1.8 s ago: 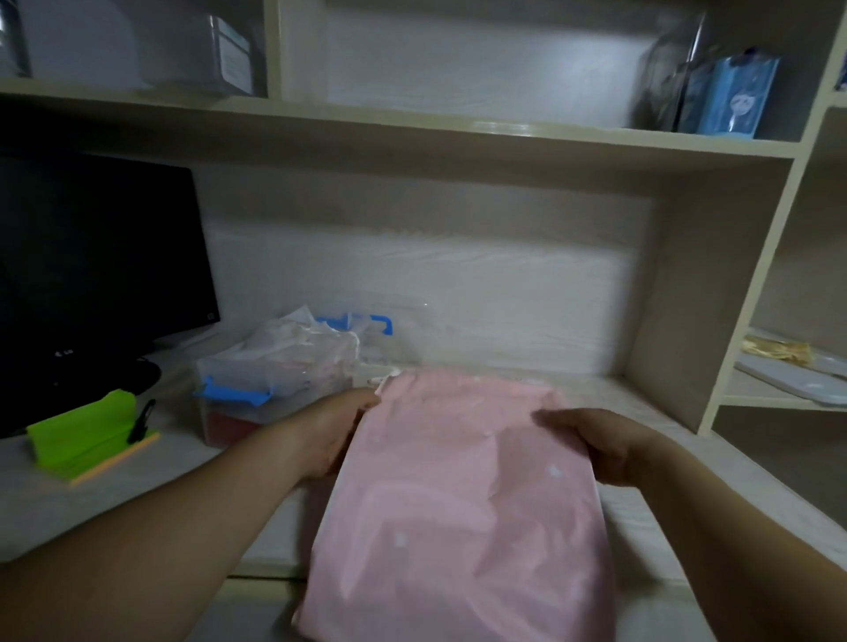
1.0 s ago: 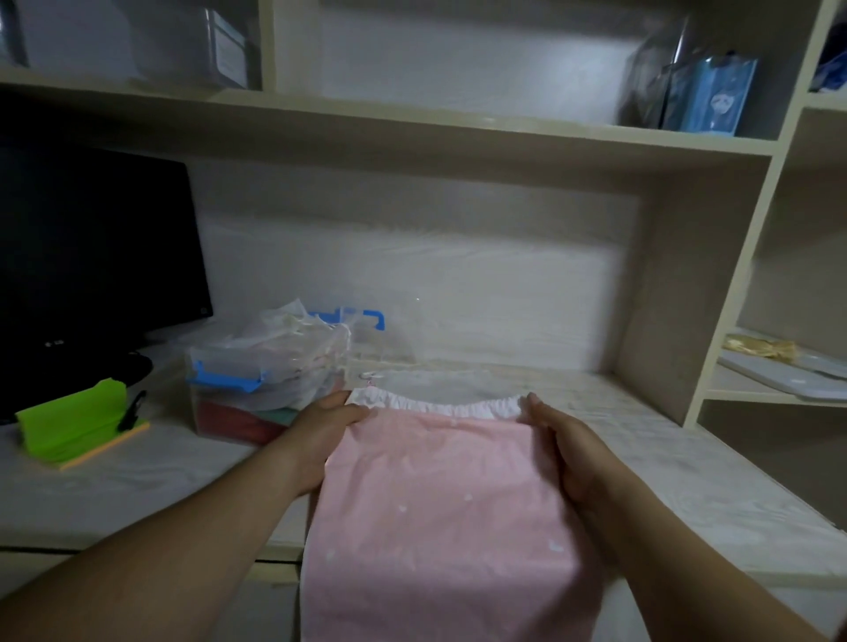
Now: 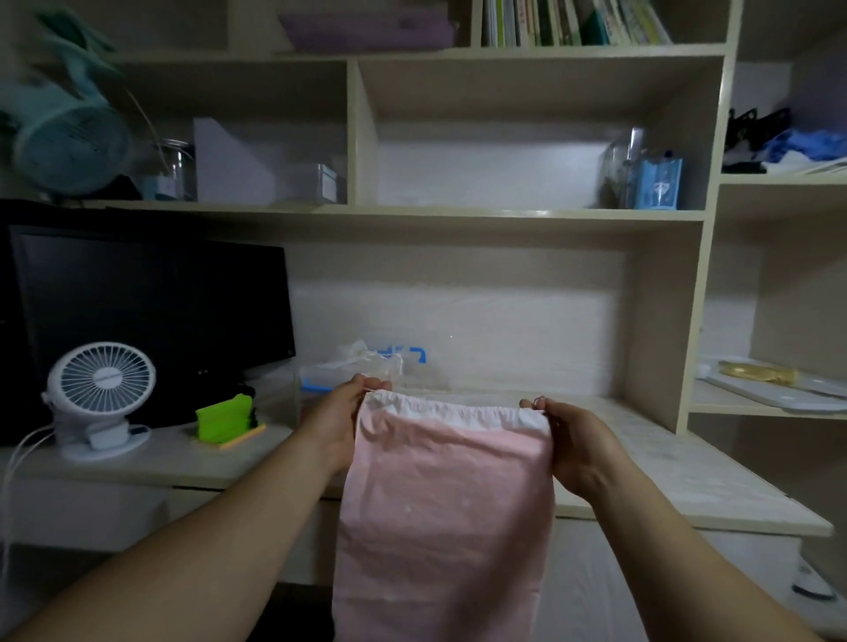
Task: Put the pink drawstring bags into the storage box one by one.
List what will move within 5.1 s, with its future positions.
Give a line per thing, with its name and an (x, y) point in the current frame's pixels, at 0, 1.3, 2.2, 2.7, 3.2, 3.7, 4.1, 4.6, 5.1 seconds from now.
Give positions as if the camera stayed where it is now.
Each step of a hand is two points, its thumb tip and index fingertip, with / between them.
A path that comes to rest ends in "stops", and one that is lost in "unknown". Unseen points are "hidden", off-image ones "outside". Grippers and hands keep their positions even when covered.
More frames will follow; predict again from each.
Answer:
pink drawstring bag: (446, 529) (422, 583) (416, 577) (411, 591) (406, 576) (410, 565) (430, 560) (438, 566) (425, 568)
left hand: (372, 380)/(385, 391) (449, 335)/(459, 348) (414, 334)/(431, 343) (419, 343)/(425, 352) (449, 372)/(436, 372) (422, 439)/(420, 447) (422, 442)/(426, 453) (424, 458)/(424, 460) (421, 461)/(408, 464)
right hand: (536, 408)/(536, 409) (463, 337)/(453, 344) (418, 463)/(416, 480) (409, 488)/(404, 503) (410, 470)/(403, 485) (433, 449)/(435, 470) (442, 446)/(441, 457) (433, 454)/(428, 454) (428, 449)/(427, 451)

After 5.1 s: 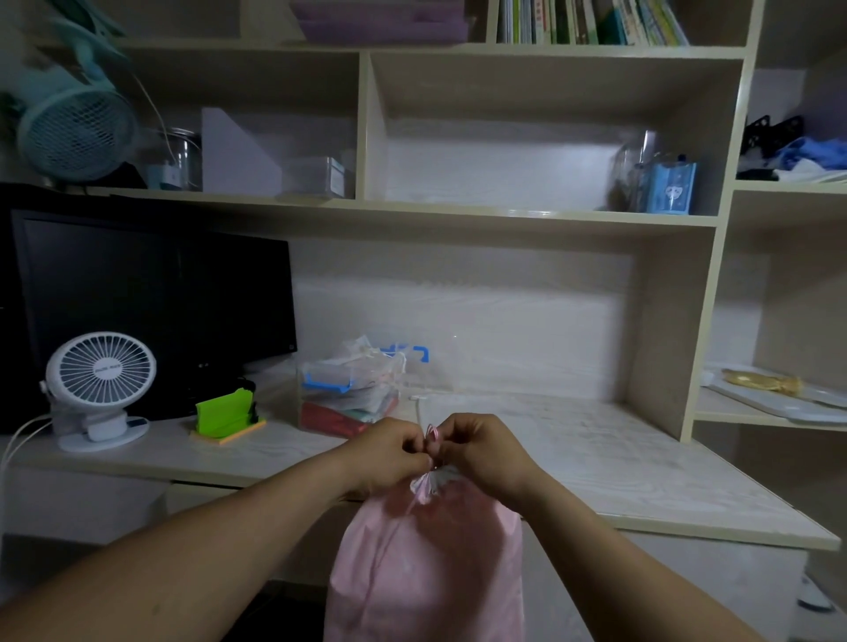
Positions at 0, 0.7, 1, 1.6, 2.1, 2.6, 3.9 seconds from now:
pink drawstring bag: (429, 572) (420, 572) (419, 567) (445, 452) (483, 435) (475, 414) (463, 443)
left hand: (427, 462)/(414, 465) (423, 439)/(409, 449) (406, 466)/(387, 459) (422, 365)/(421, 371) (512, 437)/(519, 415) (484, 437)/(467, 433) (443, 434)/(406, 431)
right hand: (434, 450)/(433, 452) (443, 433)/(450, 448) (454, 439)/(461, 454) (477, 319)/(475, 325) (483, 354)/(488, 349) (471, 367)/(473, 361) (522, 436)/(527, 448)

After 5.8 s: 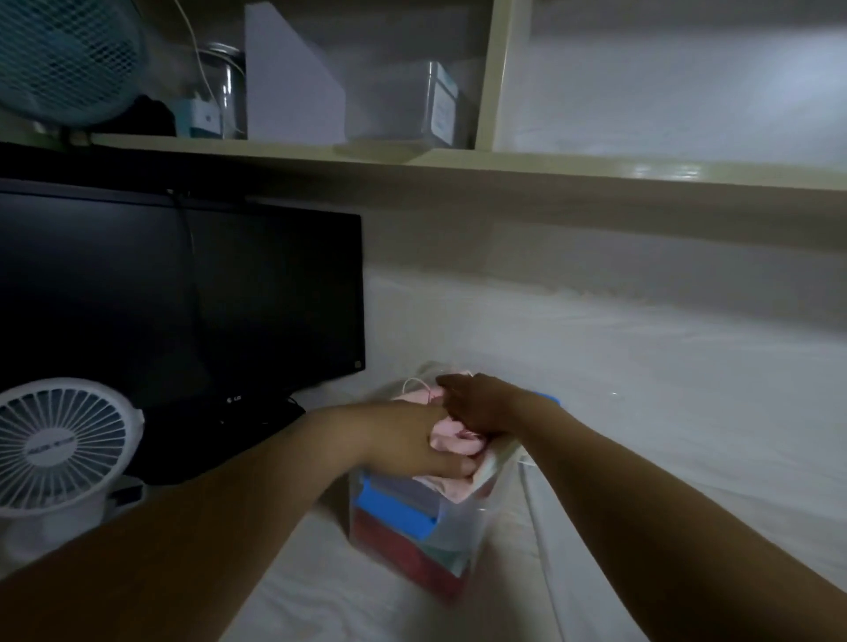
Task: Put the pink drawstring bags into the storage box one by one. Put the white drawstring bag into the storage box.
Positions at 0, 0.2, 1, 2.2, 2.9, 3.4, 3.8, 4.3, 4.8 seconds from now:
pink drawstring bag: (450, 439) (454, 448) (431, 434) stops
white drawstring bag: (576, 569) (576, 569) (680, 613) outside outside outside outside outside hidden
left hand: (483, 462)/(479, 435) (470, 489)/(453, 449) (627, 489)/(627, 455) (613, 623)/(543, 545) (592, 610)/(573, 603) (594, 635)/(547, 578) outside outside outside
right hand: (454, 389)/(450, 382) (447, 423)/(447, 410) (632, 451)/(637, 470) outside outside outside outside outside outside

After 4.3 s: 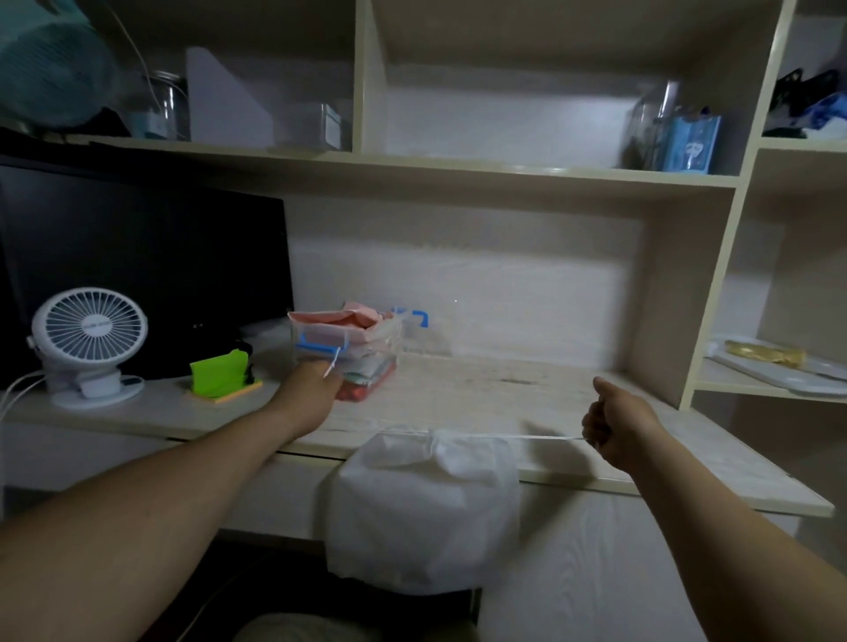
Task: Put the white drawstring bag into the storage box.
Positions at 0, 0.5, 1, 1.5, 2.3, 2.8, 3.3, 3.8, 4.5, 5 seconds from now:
white drawstring bag: (423, 510) (439, 551) (408, 541) (433, 547) (418, 513) (447, 526) (435, 503) (437, 488) (454, 451) (480, 442)
left hand: (338, 370)/(343, 388) (480, 324)/(468, 345) (423, 299)/(414, 328) (434, 283)/(439, 296) (434, 409)/(439, 413) (440, 422)/(436, 429) (446, 399)/(436, 395) (443, 384)/(445, 387) (454, 363)/(444, 374) (454, 356)/(450, 358)
right hand: (592, 386)/(607, 401) (448, 281)/(448, 312) (441, 430)/(429, 439) (415, 438)/(409, 455) (442, 414)/(437, 426) (448, 415)/(440, 420) (445, 386)/(440, 389) (439, 370)/(440, 372) (454, 356)/(454, 360) (487, 338)/(487, 342)

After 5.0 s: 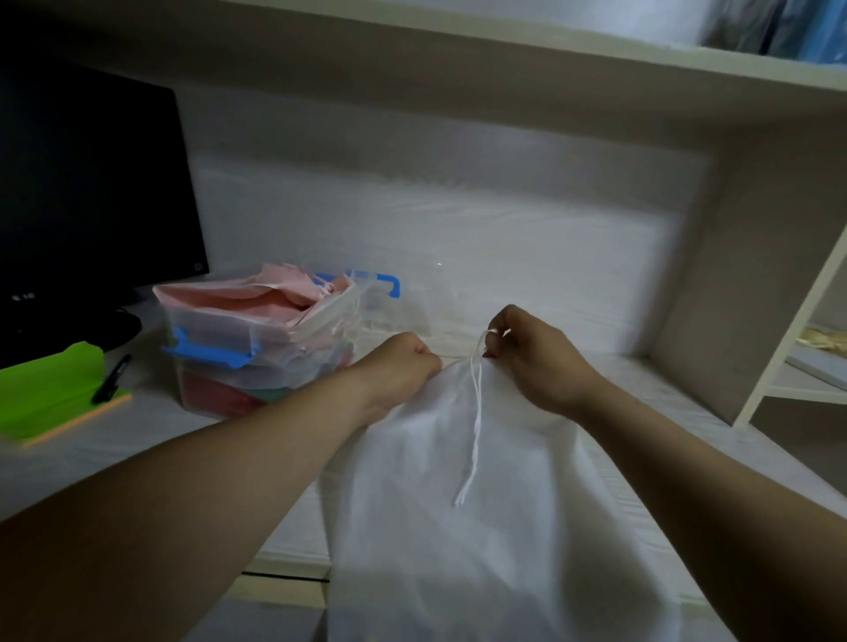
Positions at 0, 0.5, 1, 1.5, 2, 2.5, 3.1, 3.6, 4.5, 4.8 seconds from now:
white drawstring bag: (476, 510) (470, 506) (463, 502) (480, 472) (470, 465) (465, 436) (474, 471) (476, 480) (456, 386) (329, 231)
left hand: (438, 360)/(431, 366) (428, 370)/(417, 388) (416, 368)/(408, 371) (485, 427)/(471, 390) (418, 387)/(372, 374) (402, 387)/(409, 382) (371, 411)/(406, 427) (469, 442)/(456, 408) (433, 306)/(414, 316) (285, 167)/(271, 180)
right hand: (492, 336)/(492, 343) (500, 354)/(500, 363) (510, 353)/(507, 363) (493, 366)/(508, 380) (523, 385)/(544, 416) (548, 428)/(541, 425) (584, 426)/(565, 452) (494, 452)/(485, 421) (530, 351)/(533, 365) (396, 184)/(419, 175)

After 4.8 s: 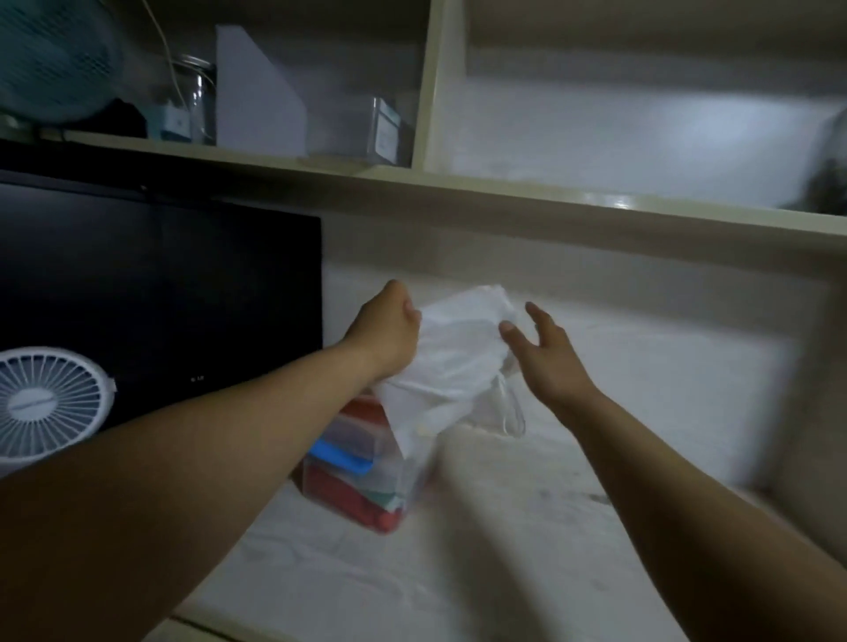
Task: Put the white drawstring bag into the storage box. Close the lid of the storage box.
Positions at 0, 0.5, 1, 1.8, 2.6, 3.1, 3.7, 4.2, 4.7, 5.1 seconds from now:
white drawstring bag: (447, 360) (373, 390) (372, 414) (386, 394) (372, 381) stops
clear lid with blue handle: (457, 383) (457, 383) (457, 383) (460, 383) (492, 313) (466, 344) (394, 392) (420, 400) (453, 414) (453, 419)
clear storage box with blue latches: (368, 470) (368, 470) (368, 470) (368, 470) (368, 470) (368, 470) (372, 455) (398, 459) (435, 480) (443, 491)
left hand: (415, 304)/(403, 315) (414, 417)/(396, 381) (413, 453)/(387, 413) (409, 383)/(402, 388) (423, 296)/(410, 300) (401, 308)/(384, 295) (333, 374)/(321, 390) (360, 365)/(348, 378) (381, 402)/(381, 415) (381, 400)/(370, 418)
right hand: (505, 319)/(522, 305) (389, 404)/(389, 385) (382, 416)/(378, 418) (514, 375)/(520, 378) (564, 314)/(596, 286) (544, 339)/(544, 337) (445, 359)/(443, 362) (506, 397)/(506, 406) (539, 421)/(547, 423) (553, 417)/(551, 426)

